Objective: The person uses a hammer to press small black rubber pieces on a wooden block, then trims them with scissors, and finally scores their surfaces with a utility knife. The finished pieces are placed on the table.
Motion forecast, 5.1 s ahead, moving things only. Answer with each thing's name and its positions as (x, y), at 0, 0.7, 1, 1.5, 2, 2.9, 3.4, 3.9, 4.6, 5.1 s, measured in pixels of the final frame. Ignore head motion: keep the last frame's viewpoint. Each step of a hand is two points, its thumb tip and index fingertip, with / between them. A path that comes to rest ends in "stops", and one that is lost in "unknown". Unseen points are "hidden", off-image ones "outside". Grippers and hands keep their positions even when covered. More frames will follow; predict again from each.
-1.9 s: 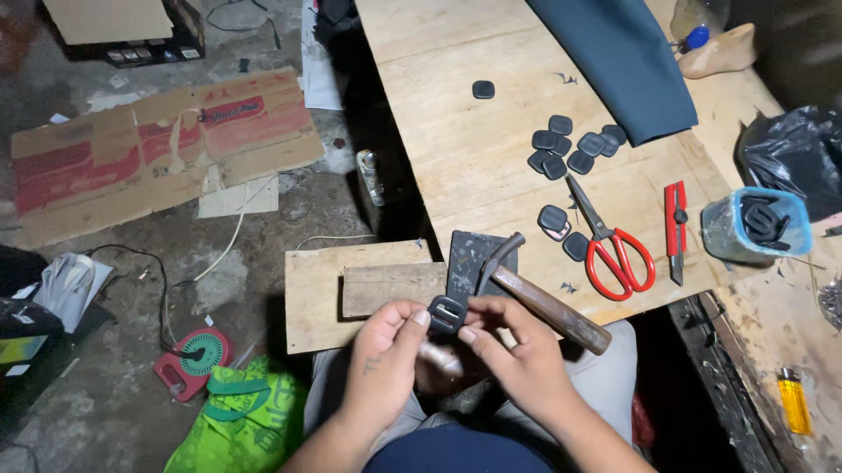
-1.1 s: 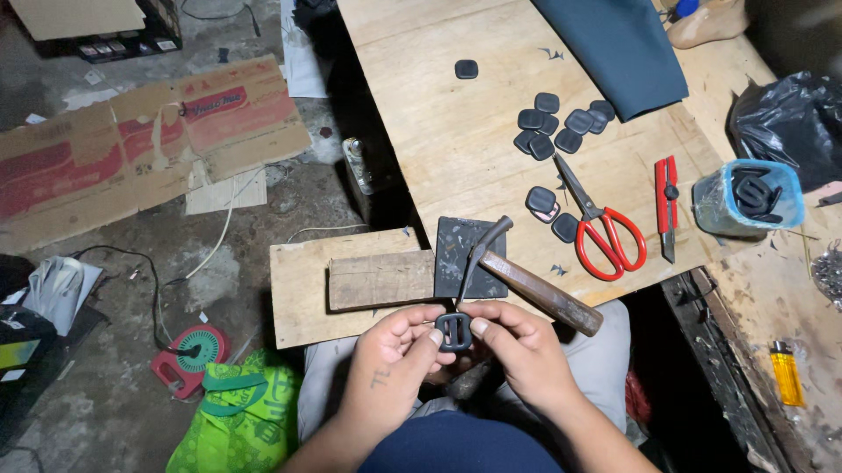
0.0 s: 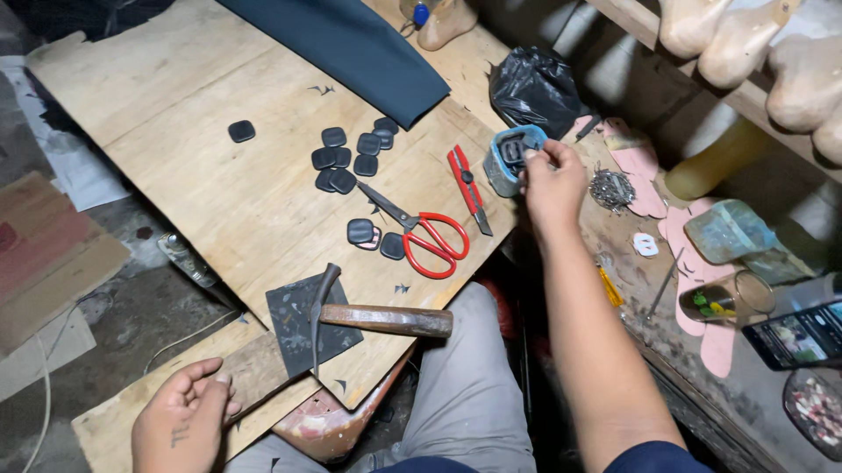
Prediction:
black rounded square piece: (241, 131) (241, 131) (241, 131) (241, 131) (241, 131) (241, 131) (241, 131) (276, 185) (334, 272) (284, 386)
left hand: (222, 379)/(222, 366) (221, 350)/(216, 353) (221, 348)/(217, 350) (222, 346)/(218, 349) (218, 350)/(214, 353) (207, 384)/(206, 375) (214, 378)/(204, 373) (224, 370)/(212, 360) (213, 387)/(204, 373) (271, 402)/(278, 381)
right hand: (530, 150)/(541, 142) (395, 289)/(394, 262) (394, 290)/(394, 265) (390, 291)/(389, 264) (389, 292)/(389, 265) (347, 256)/(361, 236) (297, 204)/(303, 192) (201, 151)/(195, 124) (334, 275)/(327, 267) (344, 370)/(341, 335)

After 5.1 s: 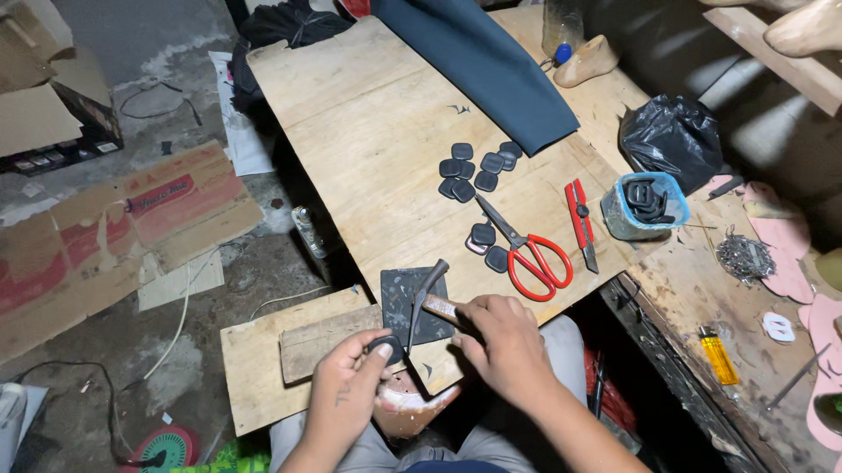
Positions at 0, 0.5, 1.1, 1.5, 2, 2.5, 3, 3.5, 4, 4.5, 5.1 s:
black rounded square piece: (387, 348) (410, 284) (403, 307) (398, 322) (378, 342) (365, 331) (370, 324) stops
black rounded square piece: (447, 188) (448, 188) (451, 223) stops
red-handled scissors: (521, 246) (521, 246) (521, 246) (521, 246) (522, 244) (433, 378) (431, 382) (434, 388) stops
left hand: (385, 352)/(391, 337) (407, 284)/(407, 273) (434, 230)/(439, 224) (391, 312)/(395, 299) (374, 347)/(369, 314) (350, 329)/(350, 314) (346, 328)/(347, 315) (357, 327)/(356, 314) stops
right hand: (455, 343)/(460, 310) (450, 205)/(454, 180) (454, 239)/(457, 227) (493, 276)/(495, 259) (524, 278)/(531, 256) (448, 394)/(420, 395) (453, 392)/(419, 404) (441, 404)/(428, 406) (436, 408)/(429, 410) (435, 408)/(428, 411) (436, 412)/(435, 415)

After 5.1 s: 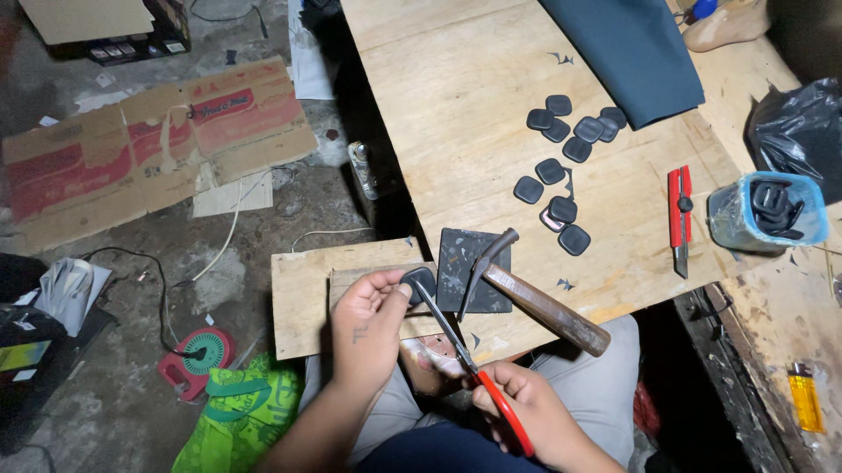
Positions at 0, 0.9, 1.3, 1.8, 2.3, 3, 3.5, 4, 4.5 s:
red-handled scissors: (475, 371) (480, 373) (477, 370) (473, 367) (475, 365) (473, 353) (472, 361) (473, 365) (481, 361)
right hand: (474, 393)/(471, 394) (489, 387)/(470, 397) (480, 393)/(475, 394) (479, 396)/(481, 398) (479, 397)/(465, 383) (479, 388)/(490, 346) (473, 394)/(472, 373) (479, 395)/(480, 377) (491, 385)/(466, 384)

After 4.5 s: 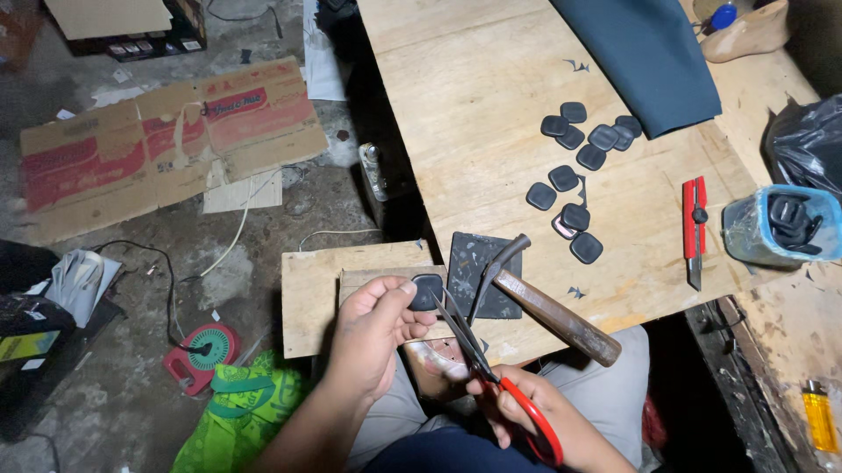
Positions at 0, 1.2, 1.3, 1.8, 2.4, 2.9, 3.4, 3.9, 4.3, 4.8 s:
black rounded square piece: (425, 292) (419, 308) (421, 308) (426, 289) (421, 299) (425, 294) (425, 297) (411, 300) (420, 301) (439, 310)
red-handled scissors: (489, 372) (485, 375) (485, 375) (482, 375) (479, 368) (479, 368) (484, 368) (616, 230) (621, 234) (621, 234)
wooden-handled hammer: (543, 306) (543, 306) (543, 306) (543, 306) (543, 306) (543, 306) (543, 306) (543, 306) (533, 298) (516, 368)
left hand: (405, 292)/(412, 290) (405, 297)/(415, 305) (407, 296)/(415, 301) (410, 294)/(411, 282) (404, 289)/(415, 302) (404, 289)/(417, 299) (405, 294)/(415, 301) (397, 302)/(405, 290) (403, 304)/(408, 291) (427, 315)/(430, 301)
right hand: (500, 397)/(474, 394) (492, 407)/(496, 406) (493, 412)/(497, 406) (484, 408)/(478, 397) (483, 407)/(483, 376) (486, 400)/(483, 384) (485, 403)/(494, 385) (616, 258)/(643, 237) (533, 324)/(552, 292) (513, 381)/(496, 339)

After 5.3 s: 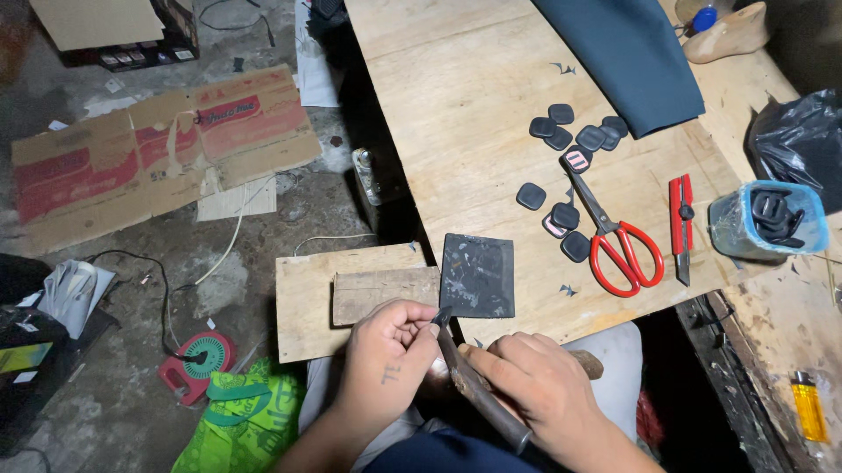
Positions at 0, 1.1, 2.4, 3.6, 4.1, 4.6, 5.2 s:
black rounded square piece: (442, 317) (457, 354) (450, 327) (425, 323) (376, 295) (374, 289) (378, 286)
wooden-handled hammer: (507, 380) (517, 386) (505, 391) (498, 382) (459, 305) (445, 304) (441, 306)
left hand: (436, 330)/(442, 321) (441, 353)/(445, 344) (444, 342)/(443, 330) (413, 333)/(414, 324) (374, 321)/(371, 299) (378, 313)/(379, 290) (380, 317)/(384, 291)
right hand: (480, 389)/(471, 351) (471, 393)/(500, 373) (460, 397)/(467, 372) (451, 400)/(482, 383) (455, 337)/(458, 301) (438, 326)/(428, 298) (436, 329)/(418, 283)

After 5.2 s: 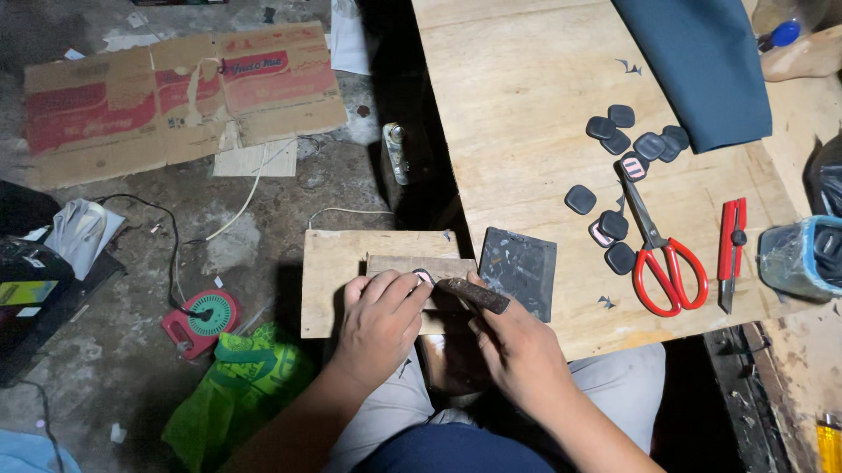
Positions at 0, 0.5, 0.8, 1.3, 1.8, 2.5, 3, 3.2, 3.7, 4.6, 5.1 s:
black rounded square piece: (421, 279) (423, 283) (418, 290) (415, 285) (416, 284) (416, 283) (418, 284) (414, 290) (418, 286) (457, 328) (472, 345)
wooden-handled hammer: (487, 309) (485, 310) (477, 312) (466, 285) (459, 312) (475, 331) (470, 319) (453, 295) (479, 302) (533, 405) (536, 393)
left hand: (419, 311)/(427, 285) (420, 308)/(425, 283) (415, 306)/(421, 278) (415, 302)/(403, 264) (412, 304)/(402, 269) (412, 300)/(401, 267) (411, 300)/(403, 268) (414, 301)/(402, 266) (421, 307)/(400, 263) (458, 334)/(467, 312) (459, 346)/(469, 330)
right hand: (480, 332)/(469, 283) (480, 335)/(469, 287) (476, 335)/(463, 283) (463, 313)/(454, 278) (444, 328)/(445, 300) (466, 301)/(458, 301) (447, 293)/(447, 295) (431, 305)/(448, 282) (471, 316)/(466, 302) (502, 409)/(502, 376) (501, 402)/(507, 379)

